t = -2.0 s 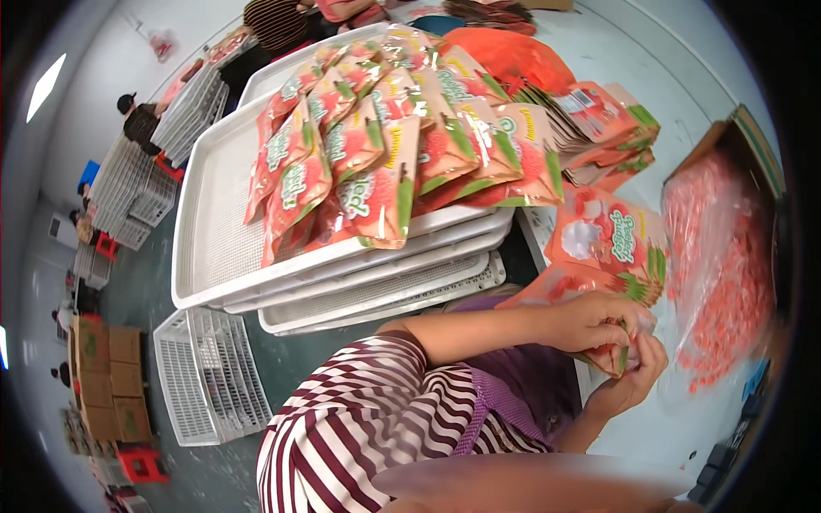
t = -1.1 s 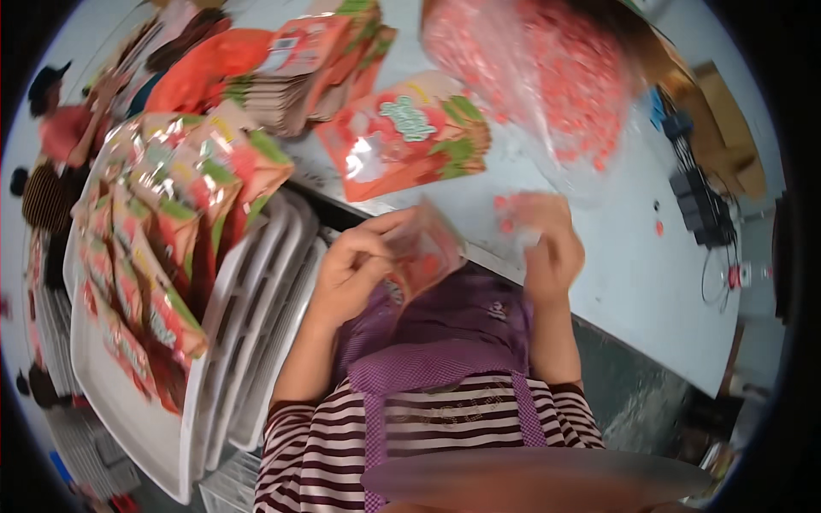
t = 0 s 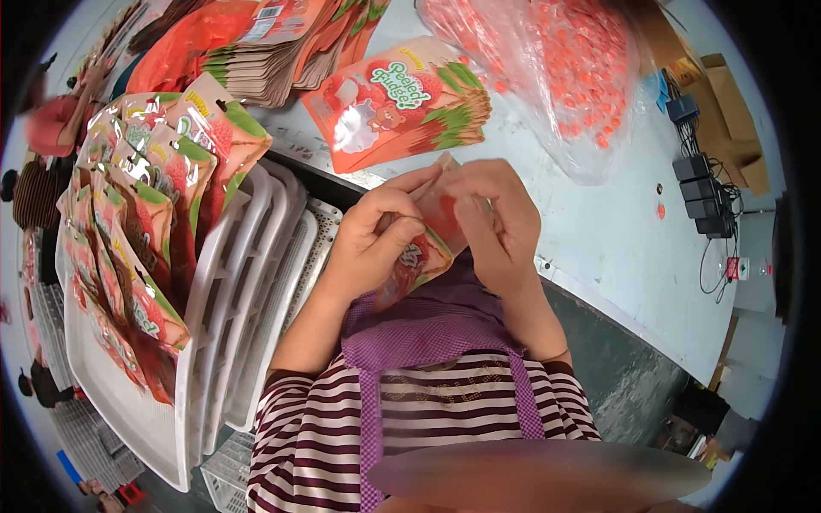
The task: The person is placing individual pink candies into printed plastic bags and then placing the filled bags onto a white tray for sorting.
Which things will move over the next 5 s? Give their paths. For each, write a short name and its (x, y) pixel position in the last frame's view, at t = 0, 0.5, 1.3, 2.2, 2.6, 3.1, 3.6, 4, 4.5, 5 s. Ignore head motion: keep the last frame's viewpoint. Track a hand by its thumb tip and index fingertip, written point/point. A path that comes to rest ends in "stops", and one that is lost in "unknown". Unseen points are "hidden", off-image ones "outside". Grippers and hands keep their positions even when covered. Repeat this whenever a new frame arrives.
printed pink candy pouch: (421, 244) (418, 307) (429, 232) (430, 254) (430, 259) (429, 260) (426, 262) (416, 272) (413, 279) (408, 286)
left hand: (416, 225)/(413, 220) (433, 271)/(433, 266) (388, 255)/(395, 227) (388, 248)/(386, 231) (402, 263)/(400, 248) (408, 269)/(408, 250) (400, 290)/(395, 258) (393, 284)/(397, 264) (391, 292)/(404, 266) (404, 298)/(408, 269)
right hand: (459, 210)/(450, 193) (438, 303)/(432, 280) (437, 264)/(455, 221) (480, 232)/(476, 228) (457, 263)/(459, 246) (447, 260)/(453, 254) (444, 282)/(453, 233) (434, 268)/(423, 256) (442, 269)/(425, 263) (444, 281)/(421, 271)

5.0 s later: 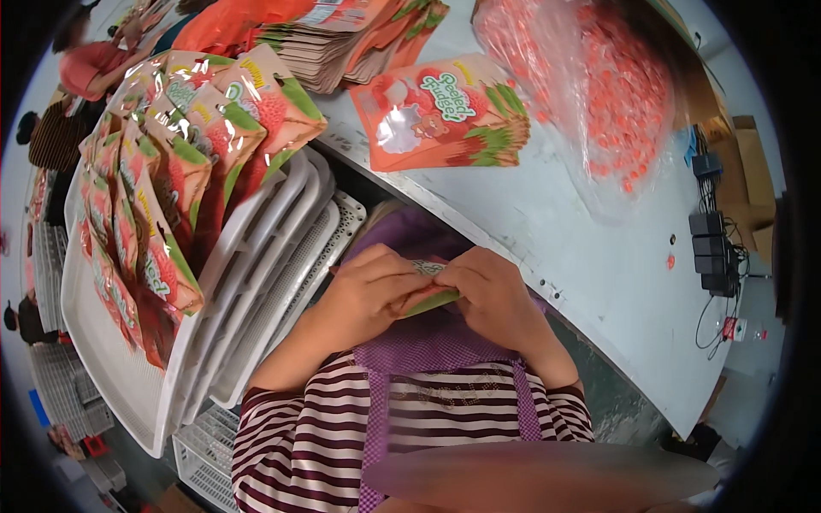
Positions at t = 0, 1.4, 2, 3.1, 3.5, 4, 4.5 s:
printed pink candy pouch: (427, 290) (437, 294) (433, 298) (437, 314) (437, 302) (402, 288) (342, 291)
left hand: (420, 302)/(431, 274) (422, 306)/(429, 286) (426, 306)/(430, 290) (433, 313)/(434, 299) (418, 311)/(419, 299) (373, 295)/(369, 265) (305, 307)/(314, 279)
right hand: (460, 292)/(443, 278) (466, 295)/(464, 280) (456, 298)/(452, 289) (464, 292)/(454, 295) (481, 288)/(478, 285) (461, 274)/(459, 268) (499, 309)/(490, 309)

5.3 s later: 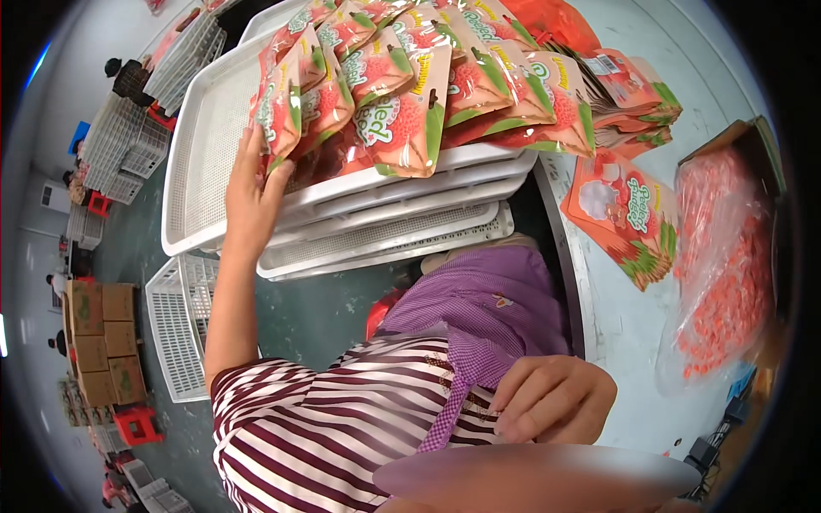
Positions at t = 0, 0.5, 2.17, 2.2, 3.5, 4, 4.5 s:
printed pink candy pouch: (276, 118) (284, 134) (284, 134) (284, 134) hidden hidden hidden
printed pink candy pouch: (621, 208) (621, 208) (592, 239) (591, 244) (596, 258) stops
left hand: (270, 156)/(246, 123) (342, 210)/(328, 150) (595, 291)/(592, 282) (594, 289)/(590, 280) (597, 281)/(601, 276) (593, 286)/(597, 280) (601, 279)/(600, 273)
right hand: (551, 444)/(535, 457) (563, 419)/(549, 402) (598, 306)/(604, 308) (602, 308)/(608, 310) (663, 327)/(677, 322) (713, 309)/(721, 318) (672, 339)/(673, 337)

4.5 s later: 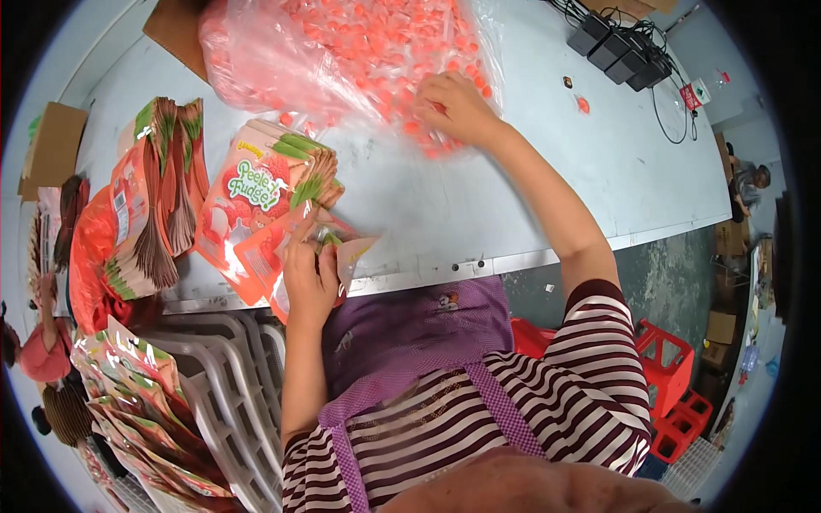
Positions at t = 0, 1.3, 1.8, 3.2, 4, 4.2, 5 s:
bunch of wrapped pink candies: (439, 128) (480, 181) (479, 181) (435, 205) (408, 222) (413, 212) (413, 212)
right hand: (420, 112)/(420, 106) (488, 243)/(496, 216) (453, 237)/(460, 192) (453, 186)/(450, 162) (400, 200)/(392, 173) (446, 175)/(449, 148) (469, 186)/(470, 165)

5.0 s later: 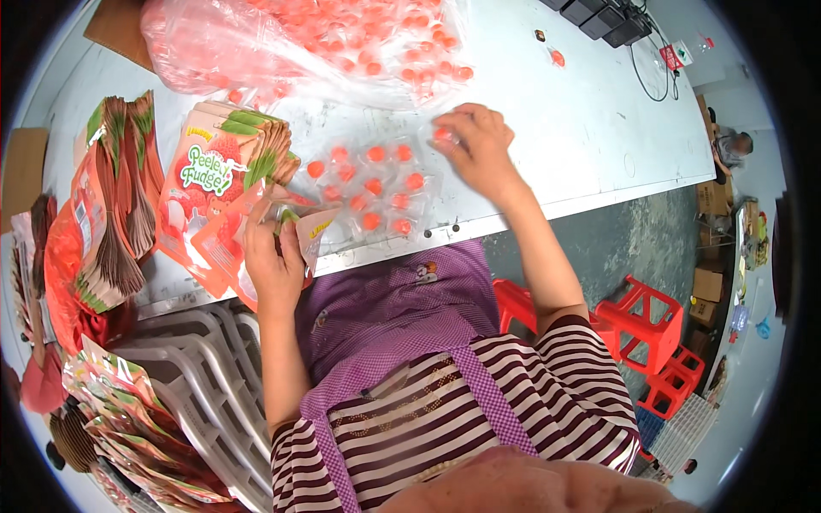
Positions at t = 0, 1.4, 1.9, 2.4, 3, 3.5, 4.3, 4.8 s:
right hand: (437, 146)/(437, 124) (461, 124)/(455, 111) (436, 111)/(433, 95) (431, 107)/(423, 85) (462, 116)/(457, 103) (475, 85)/(482, 50) (394, 225)/(372, 160) (394, 189)/(386, 162)

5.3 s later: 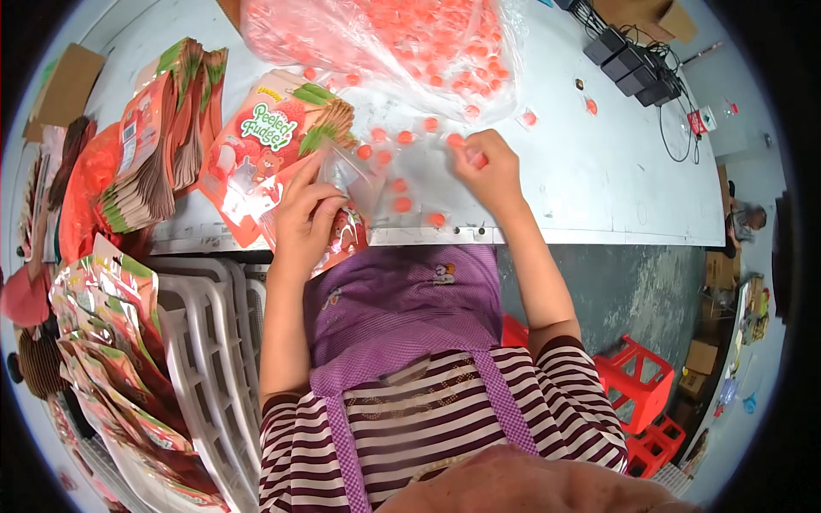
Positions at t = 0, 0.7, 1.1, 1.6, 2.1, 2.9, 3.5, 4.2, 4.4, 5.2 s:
printed pink candy pouch: (318, 212) (335, 221) (338, 211) (342, 212) (323, 202) (342, 264) (339, 290) (327, 270) (310, 255) (340, 188)
bunch of wrapped pink candies: (430, 160) (388, 147) (403, 146) (395, 144) (388, 159) (374, 188) (389, 159) (382, 157) (375, 164) (437, 128)
left hand: (336, 201)/(335, 194) (365, 188)/(366, 175) (371, 188)/(370, 178) (371, 184)/(369, 176) (375, 189)/(377, 180) (343, 243)/(340, 241) (332, 275)/(339, 272) (305, 286)/(306, 274) (289, 275)/(285, 273) (362, 182)/(370, 172)
right hand: (453, 153)/(460, 150) (391, 125)/(390, 129) (429, 110)/(408, 112) (405, 133)/(401, 129) (395, 153)/(383, 143) (365, 293)/(360, 235) (367, 330)/(367, 308) (383, 202)/(370, 136) (373, 197)/(358, 154) (435, 102)/(425, 111)

